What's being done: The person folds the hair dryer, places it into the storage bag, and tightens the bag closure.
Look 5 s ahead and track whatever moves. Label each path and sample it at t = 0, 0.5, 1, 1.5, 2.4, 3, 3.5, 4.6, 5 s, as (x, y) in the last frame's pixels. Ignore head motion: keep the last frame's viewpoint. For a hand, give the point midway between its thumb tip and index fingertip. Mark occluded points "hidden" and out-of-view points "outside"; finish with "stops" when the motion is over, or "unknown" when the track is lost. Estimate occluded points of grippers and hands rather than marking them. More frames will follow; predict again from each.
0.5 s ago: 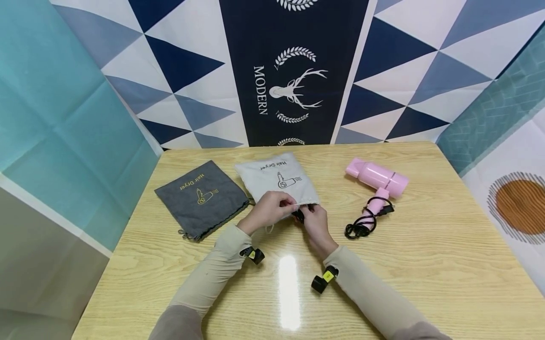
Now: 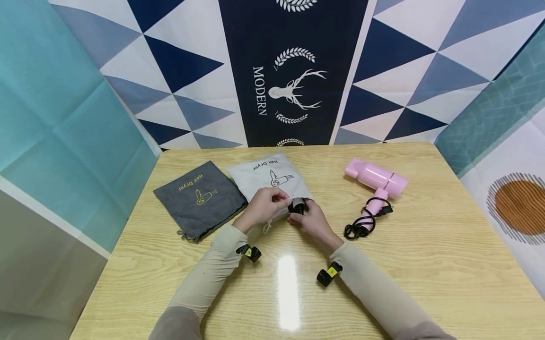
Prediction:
white hair dryer with black cord: (296, 207) (296, 208) (295, 211) hidden hidden hidden hidden (283, 184) (287, 188)
light gray drawstring bag: (270, 181) (271, 183) (271, 183) (271, 184) (272, 185) (271, 185) (271, 184) (279, 185) (283, 192)
left hand: (299, 202) (298, 207) (297, 210) (297, 211) (280, 214) (267, 213) (266, 214) (250, 172) (258, 174)
right hand: (304, 209) (309, 211) (317, 205) (312, 204) (317, 210) (315, 208) (315, 213) (325, 184) (337, 186)

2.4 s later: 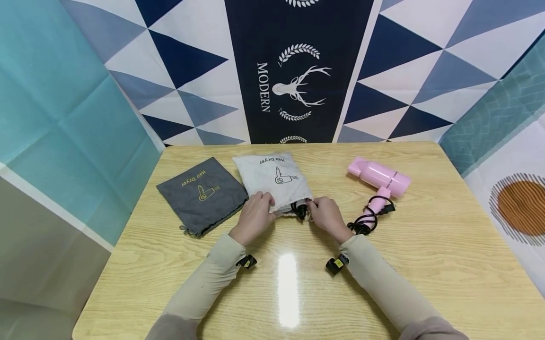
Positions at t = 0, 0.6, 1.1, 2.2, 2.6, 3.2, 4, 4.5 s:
white hair dryer with black cord: hidden hidden hidden (286, 181) (289, 185) (289, 185) (300, 186) (303, 190)
light gray drawstring bag: (274, 182) (274, 182) (274, 182) (281, 182) (286, 189) (289, 193) (295, 193) (296, 198)
left hand: (282, 211) (269, 210) (268, 211) (253, 169) (261, 170) (266, 173) (274, 183) (276, 186)
right hand: (319, 208) (318, 206) (317, 210) (328, 182) (340, 184) (343, 184) (342, 183) (335, 199)

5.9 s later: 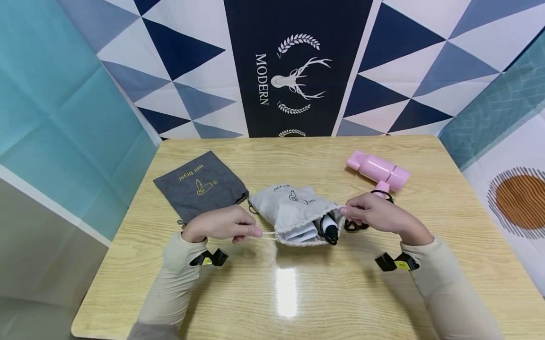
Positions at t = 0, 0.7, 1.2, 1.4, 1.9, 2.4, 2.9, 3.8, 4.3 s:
white hair dryer with black cord: (311, 230) (309, 223) (297, 194) (296, 191) hidden hidden hidden hidden hidden
light gray drawstring bag: (297, 213) (295, 209) (292, 197) (290, 194) (292, 193) (294, 192) (296, 199) (300, 225) (296, 175)
left hand: (261, 238) (259, 227) (227, 189) (220, 182) (213, 152) (207, 150) (205, 180) (214, 219) (217, 198)
right hand: (356, 217) (358, 206) (373, 187) (380, 181) (403, 145) (418, 142) (428, 177) (391, 237) (384, 205)

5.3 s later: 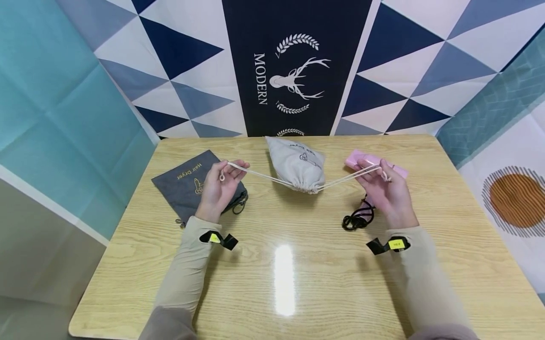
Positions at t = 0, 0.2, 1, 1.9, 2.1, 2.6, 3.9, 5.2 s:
left hand: (235, 169) (238, 165) (236, 162) (232, 154) (233, 153) (237, 155) (279, 175) (281, 177)
right hand: (387, 163) (380, 161) (381, 170) (384, 163) (378, 163) (370, 165) (343, 174) (337, 181)

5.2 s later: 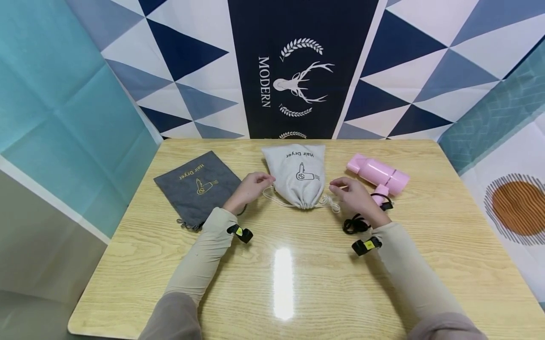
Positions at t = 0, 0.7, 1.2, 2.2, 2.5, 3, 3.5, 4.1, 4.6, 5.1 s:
pink hair dryer with black cord: (380, 182) (380, 182) (380, 182) (379, 182) (375, 184) (361, 190) (362, 193) (363, 192) (370, 183) (360, 177)
left hand: (283, 179) (292, 169) (320, 163) (362, 177) (366, 178) (368, 179) (363, 185) (364, 183) (369, 173) (358, 167)
right hand: (339, 184) (353, 181) (374, 183) (381, 201) (380, 201) (372, 206) (379, 213) (377, 215) (386, 201) (386, 195)

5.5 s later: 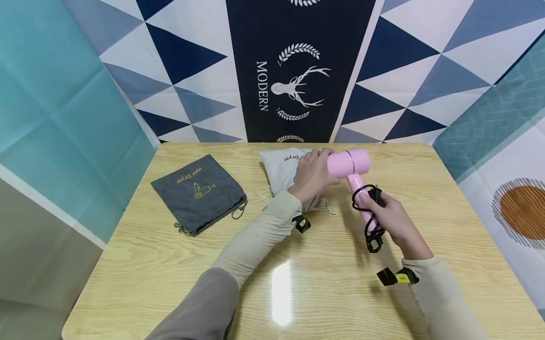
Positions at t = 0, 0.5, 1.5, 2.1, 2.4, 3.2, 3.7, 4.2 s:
pink hair dryer with black cord: (348, 175) (335, 174) (307, 176) (291, 181) (284, 183) (275, 197) stops
left hand: (346, 165) (331, 166) (304, 171) (287, 178) (282, 178) (280, 176) (283, 186) (286, 180)
right hand: (372, 197) (354, 204) (331, 207) (319, 211) (316, 213) (312, 223) (312, 224) (312, 217)

